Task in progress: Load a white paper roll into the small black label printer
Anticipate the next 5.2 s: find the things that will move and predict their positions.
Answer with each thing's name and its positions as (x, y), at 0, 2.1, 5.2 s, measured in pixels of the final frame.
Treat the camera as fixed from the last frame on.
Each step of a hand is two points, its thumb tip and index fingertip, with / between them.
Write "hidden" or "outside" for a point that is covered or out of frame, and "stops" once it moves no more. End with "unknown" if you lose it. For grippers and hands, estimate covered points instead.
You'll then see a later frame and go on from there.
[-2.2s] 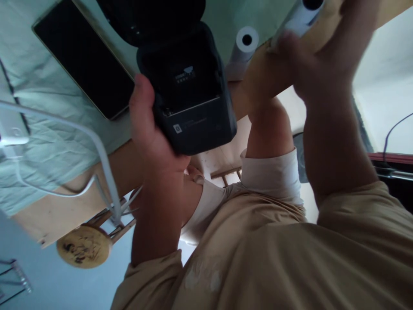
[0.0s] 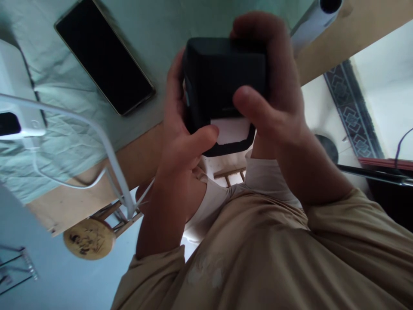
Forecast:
small black label printer: (225, 93) (214, 99) (207, 88)
white paper roll with narrow core: (230, 130) (214, 127) hidden
left hand: (221, 130)/(200, 63) (164, 104)/(184, 95) (188, 85)/(196, 72)

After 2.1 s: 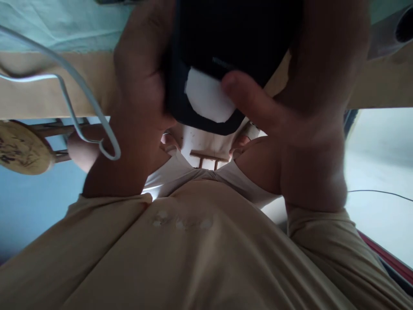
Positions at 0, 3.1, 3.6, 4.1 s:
small black label printer: (223, 60) (217, 19) (221, 13) (228, 28)
white paper roll with narrow core: (208, 95) hidden hidden (291, 29)
white paper roll with wide core: (392, 34) hidden (225, 36) (223, 86)
left hand: (158, 22)/(189, 27) outside (204, 58)/outside (202, 100)/outside

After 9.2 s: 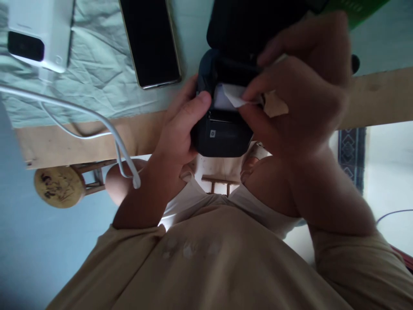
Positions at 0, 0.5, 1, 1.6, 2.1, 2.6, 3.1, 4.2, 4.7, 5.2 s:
small black label printer: (226, 102) (232, 105) (235, 104) (234, 101) (242, 96) (237, 109) (225, 100) (226, 100) (228, 98) (225, 104)
white paper roll with narrow core: (230, 96) (235, 118) (232, 146) (232, 138) (241, 110) (240, 114) (334, 85) (276, 105) stops
left hand: (212, 84)/(226, 83) (223, 131)/(221, 60) (223, 130)/(224, 65) (196, 76)/(218, 83) (210, 74)/(228, 76) (222, 96)/(236, 94) (205, 79)/(223, 81) (208, 79)/(225, 80) (208, 80)/(224, 76) (212, 90)/(226, 79)

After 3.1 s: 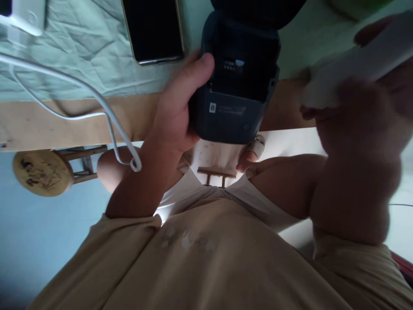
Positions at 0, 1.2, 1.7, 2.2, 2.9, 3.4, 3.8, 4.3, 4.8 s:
small black label printer: (236, 79) (237, 79) (238, 77) (236, 83) (240, 90) (240, 92) (240, 93) (238, 92) (245, 74)
white paper roll with narrow core: (365, 62) (293, 87) stops
white paper roll with wide core: hidden hidden hidden (279, 52) (252, 78) (250, 81) (248, 84) (247, 81) (240, 96)
left hand: (214, 52)/(235, 55) (219, 50)/(238, 54) (219, 52)/(236, 50) (223, 64)/(240, 54) (232, 83)/(245, 53) unknown

